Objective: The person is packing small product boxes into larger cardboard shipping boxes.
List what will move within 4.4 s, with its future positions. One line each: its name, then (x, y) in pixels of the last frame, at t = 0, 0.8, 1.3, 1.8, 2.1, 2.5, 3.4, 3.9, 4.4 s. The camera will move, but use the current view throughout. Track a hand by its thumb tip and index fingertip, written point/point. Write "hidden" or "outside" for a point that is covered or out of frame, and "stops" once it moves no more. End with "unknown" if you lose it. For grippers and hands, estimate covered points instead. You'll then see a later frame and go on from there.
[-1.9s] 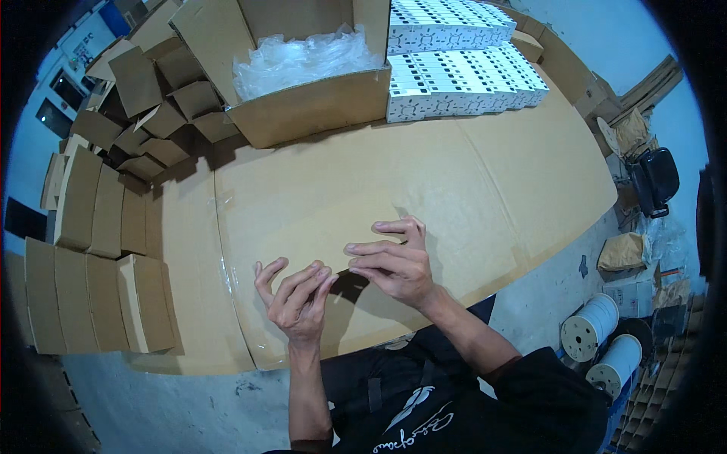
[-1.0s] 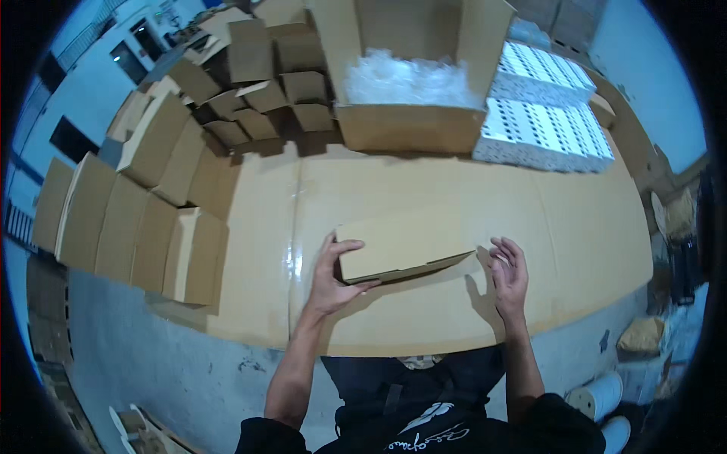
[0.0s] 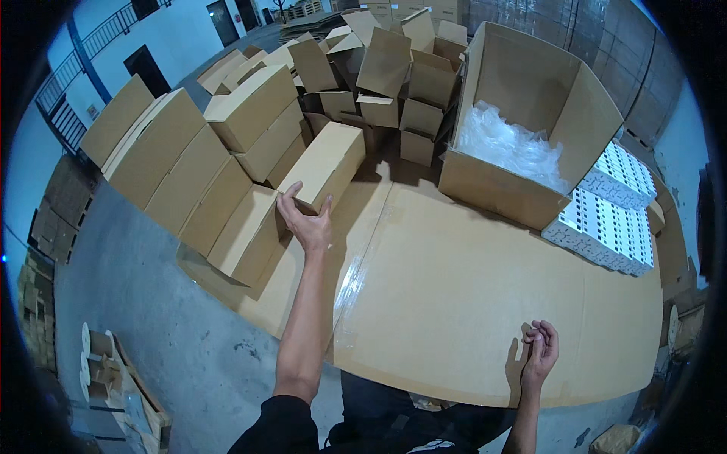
closed long cardboard box: (325, 167) (317, 171) (300, 161) (298, 160) (306, 161) stops
open long cardboard box: (224, 70) (224, 70) (224, 70) (224, 70) (224, 70) (224, 70) (236, 66) (243, 67) (230, 62)
left hand: (329, 200)/(300, 185) (341, 176)/(346, 159) (324, 170)/(329, 153) (320, 172)/(326, 154) (323, 164)/(323, 149) (287, 49)/(284, 48) (231, 91)/(230, 88) (233, 87)/(232, 81) (225, 75)/(216, 70)
right hand: (539, 333)/(541, 321) (539, 336)/(539, 326) (538, 338)/(538, 328) (535, 337)/(535, 329) (533, 337)/(533, 328) (524, 342)/(533, 328) (504, 344)/(526, 327) (512, 334)/(532, 314) (514, 327)/(528, 304)

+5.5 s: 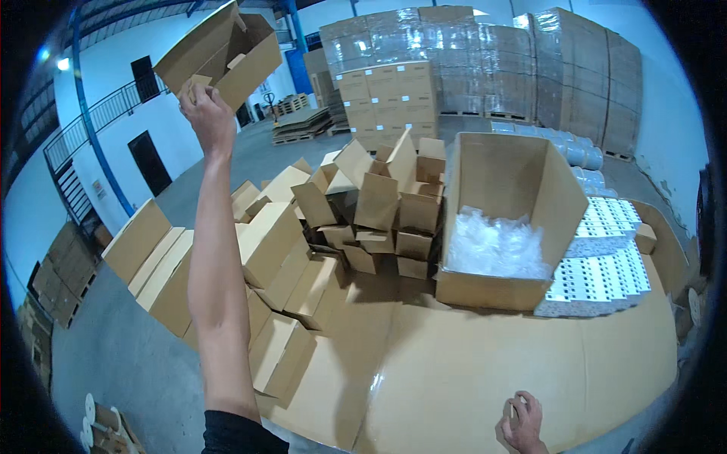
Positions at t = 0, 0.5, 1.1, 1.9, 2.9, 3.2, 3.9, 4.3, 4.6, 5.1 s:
open long cardboard box: (224, 59) (336, 154) (440, 344) (426, 339) (425, 321) (428, 323) (423, 322) (418, 318) stops
left hand: (216, 91)/(209, 89) (332, 240)/(322, 240) (426, 393)/(422, 393) (406, 405)/(417, 374) (420, 373)/(444, 345) (426, 375)/(440, 360) (424, 392)/(429, 367) (429, 390)/(422, 363) (465, 409)/(468, 391) (492, 350)/(496, 337)
right hand: (507, 417)/(511, 400) (494, 413)/(500, 393) (476, 337)/(487, 317) (452, 300)/(453, 296) (448, 289)/(453, 290) (451, 284)/(455, 290) (449, 287)/(454, 299) (456, 287)/(455, 301) (480, 321)/(476, 328) (551, 348)/(551, 344)

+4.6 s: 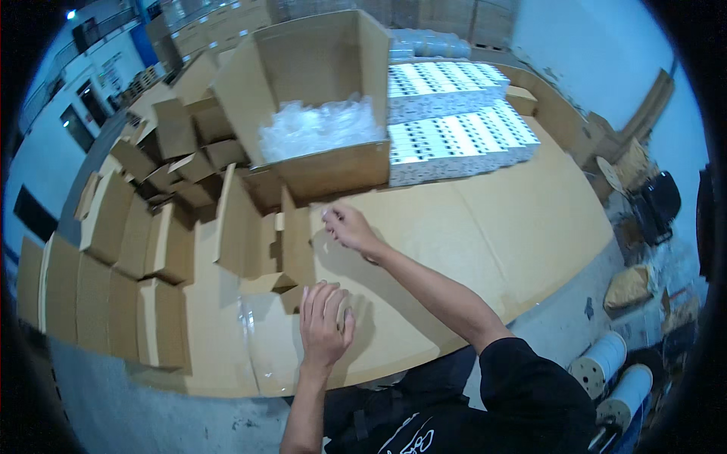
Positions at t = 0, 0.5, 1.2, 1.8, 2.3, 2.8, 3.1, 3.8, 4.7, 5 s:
small white product box with logo: hidden hidden (508, 89) (500, 97) (511, 102) (450, 160) (360, 211) stops
left hand: (348, 311)/(336, 290) (355, 239)/(352, 223) (351, 240)/(350, 225) (355, 237)/(352, 223) (350, 240)/(347, 227) (360, 226)/(357, 215) (334, 210)/(343, 205) (345, 217)/(337, 201) (328, 188)/(324, 180) (306, 105)/(307, 96)
right hand: (325, 211)/(327, 221) (420, 217)/(419, 212) (502, 96)/(502, 80) (505, 103)/(504, 90) (520, 107)/(519, 99) (455, 170)/(456, 154) (370, 217)/(369, 202) (374, 211)/(379, 195) (388, 219)/(380, 195) (391, 222)/(382, 199)

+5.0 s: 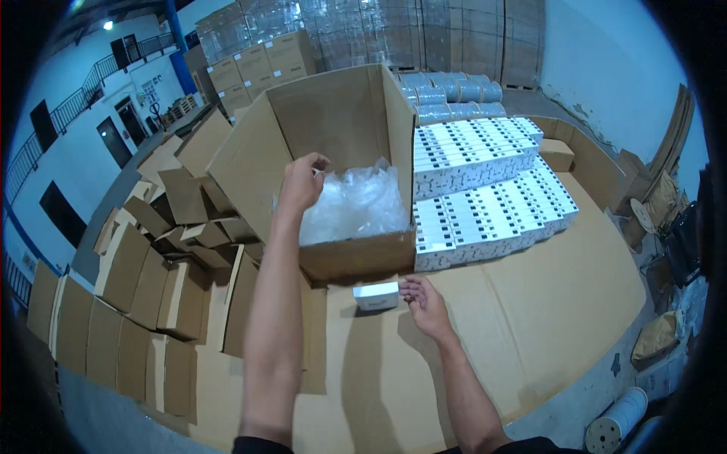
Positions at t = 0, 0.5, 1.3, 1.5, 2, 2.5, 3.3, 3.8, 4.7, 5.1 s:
clear plastic bag: hidden hidden hidden hidden hidden (347, 167) (337, 125) (374, 276) (390, 333) (384, 339)
left hand: (329, 175)/(331, 164) (324, 196)/(317, 189) (326, 162)/(319, 164) (329, 170)/(327, 157) (359, 184)/(360, 173) (341, 161)/(342, 162) (322, 112)/(320, 120) (350, 287)/(344, 283) (363, 330)/(367, 332) (351, 321)/(355, 329)
right hand: (416, 303)/(408, 279) (412, 302)/(406, 282) (413, 303)/(406, 285) (412, 303)/(405, 285) (411, 301)/(403, 287) (410, 302)/(402, 288) (411, 303)/(402, 289) (417, 300)/(415, 295) (416, 316)/(412, 316) (411, 313)/(409, 318)

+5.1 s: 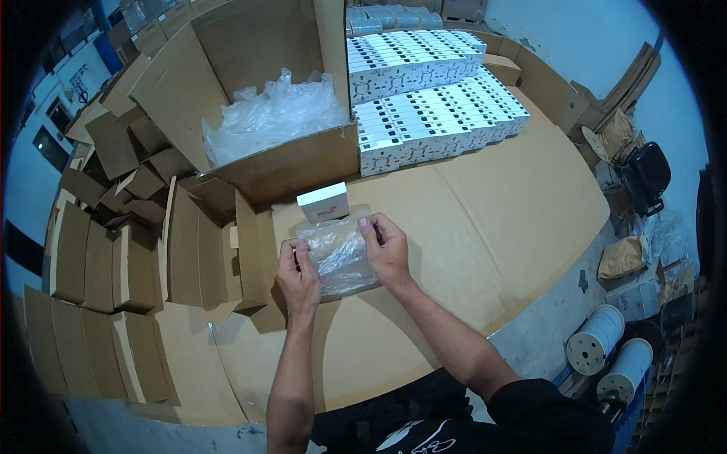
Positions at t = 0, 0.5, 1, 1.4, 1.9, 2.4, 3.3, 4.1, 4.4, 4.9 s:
clear plastic bag: (338, 257) (337, 254) (341, 262) (341, 263) (331, 260) (337, 256) (325, 255) (328, 256) (329, 246) (324, 251)
left hand: (299, 243)/(305, 253) (301, 244)/(303, 245) (331, 248)/(325, 244) (323, 245)/(324, 251) (306, 244)/(307, 248) (340, 258)/(330, 245) (328, 254)/(320, 244) (346, 272)/(334, 250) (343, 269)/(330, 250) (335, 273)/(318, 244)
right hand: (361, 223)/(361, 230) (360, 229)/(359, 241) (353, 231)/(354, 239) (380, 215)/(368, 216) (359, 229)/(356, 236) (357, 224)/(358, 211) (339, 245)/(337, 234) (320, 241)/(307, 237) (354, 187)/(344, 169) (343, 200)/(339, 180)

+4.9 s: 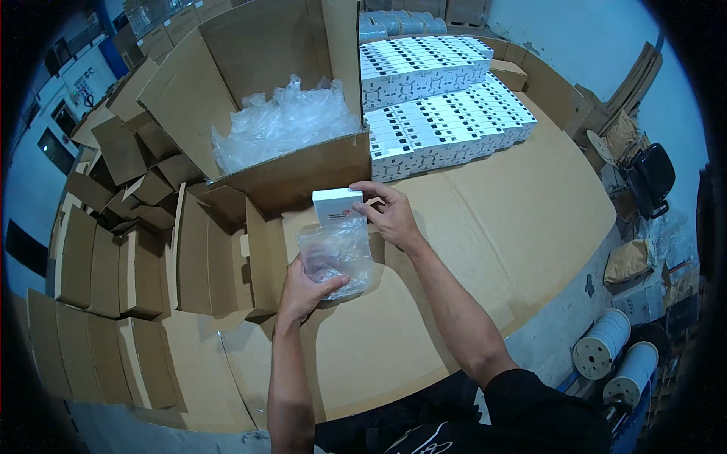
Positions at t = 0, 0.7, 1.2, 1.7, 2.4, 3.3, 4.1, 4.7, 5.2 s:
small white product box with logo: (338, 207) (332, 196) (334, 219) (335, 240) (328, 223) (332, 233) (335, 242) stops
clear plastic bag: (336, 258) (335, 260) (334, 263) (339, 269) (333, 242) (331, 225) (332, 237) stops
left hand: (348, 280)/(330, 251) (346, 282)/(327, 250) (343, 276)/(323, 246) (326, 248)/(324, 242) (306, 220)/(312, 212) (288, 219)/(296, 199) (318, 231)/(310, 238) (313, 224)/(299, 215) (327, 238)/(320, 223)
right hand: (355, 207)/(351, 187) (358, 201)/(367, 188) (357, 210)/(364, 198) (347, 221)/(352, 212) (354, 202)/(342, 196) (343, 214)/(338, 196) (350, 229)/(361, 228) (348, 238)/(338, 223) (348, 237)/(341, 221)

